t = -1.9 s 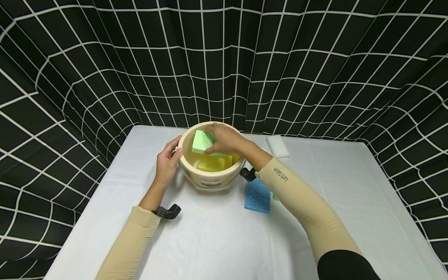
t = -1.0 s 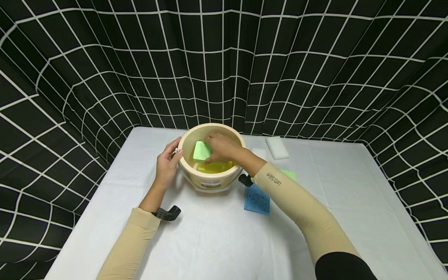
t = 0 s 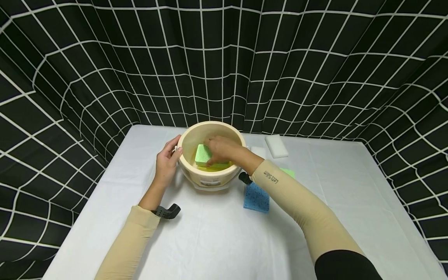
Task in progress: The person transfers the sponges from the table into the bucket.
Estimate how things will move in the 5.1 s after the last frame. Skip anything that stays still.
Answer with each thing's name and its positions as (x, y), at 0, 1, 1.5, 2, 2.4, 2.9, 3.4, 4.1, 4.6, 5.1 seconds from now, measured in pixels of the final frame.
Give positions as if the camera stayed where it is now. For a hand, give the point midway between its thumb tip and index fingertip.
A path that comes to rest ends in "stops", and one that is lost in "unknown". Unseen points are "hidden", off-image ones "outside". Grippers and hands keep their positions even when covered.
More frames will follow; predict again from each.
light green sponge: (288, 174) (288, 174) (288, 174) (288, 174) (288, 174) (288, 174) (288, 174) (288, 174) (288, 174) (285, 189)
right hand: (209, 156) (207, 156) (203, 150) (216, 133) (232, 127) (261, 137) (278, 147) (284, 162) (286, 170) (283, 175)

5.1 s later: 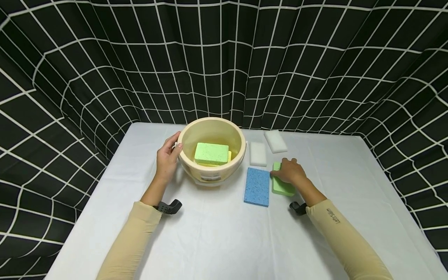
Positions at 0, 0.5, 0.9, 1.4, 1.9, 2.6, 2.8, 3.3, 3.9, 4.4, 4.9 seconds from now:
light green sponge: (283, 180) (283, 179) (283, 180) (287, 178) (291, 170) (291, 154) (287, 148) (280, 140) (269, 129) (254, 120) (238, 118)
right hand: (282, 170) (282, 170) (281, 169) (286, 164) (290, 158) (288, 141) (287, 137) (281, 129) (268, 119) (253, 113) (235, 111)

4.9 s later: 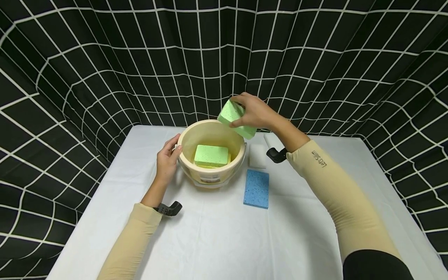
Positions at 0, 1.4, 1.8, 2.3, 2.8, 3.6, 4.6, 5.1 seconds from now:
light green sponge: (237, 120) (208, 141) (207, 145) (208, 148) stops
right hand: (234, 113) (207, 140) (207, 146) (207, 150) (205, 148) (225, 127) (270, 120) (274, 128)

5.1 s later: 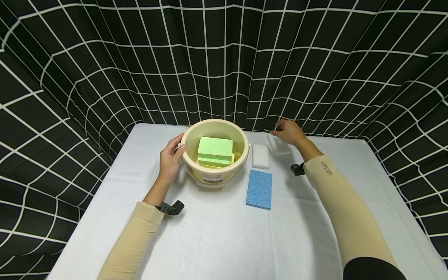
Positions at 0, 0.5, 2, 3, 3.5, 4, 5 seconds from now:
white sponge: (279, 145) (279, 144) (276, 143) (271, 129) (266, 120) (259, 115) (230, 114)
right hand: (278, 128) (281, 135) (282, 142) (278, 128) (272, 121) (265, 115) (236, 116)

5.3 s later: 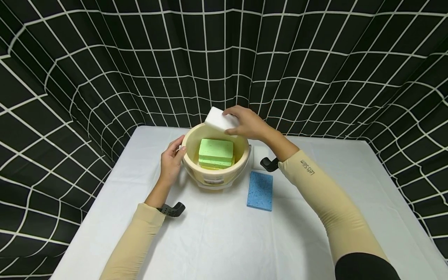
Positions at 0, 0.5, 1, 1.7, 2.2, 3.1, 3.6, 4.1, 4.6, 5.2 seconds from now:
white sponge: (222, 121) (214, 132) (210, 138) (212, 146) stops
white sponge: (260, 157) (260, 157) (260, 157) (260, 157) (260, 157) (260, 157) (261, 160) (261, 160) (264, 155) (264, 144)
right hand: (229, 124) (222, 134) (217, 139) (217, 145) (233, 123) (263, 141) (262, 153) (262, 154) (264, 148) (265, 138)

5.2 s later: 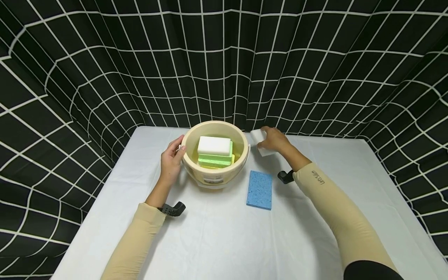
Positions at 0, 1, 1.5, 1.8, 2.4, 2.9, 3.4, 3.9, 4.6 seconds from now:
white sponge: (262, 143) (257, 122) (246, 118) (235, 117) (219, 130) (211, 139) stops
right hand: (264, 137) (262, 121) (251, 119) (239, 119) (222, 131) (215, 141) (213, 143) (222, 135) (256, 135)

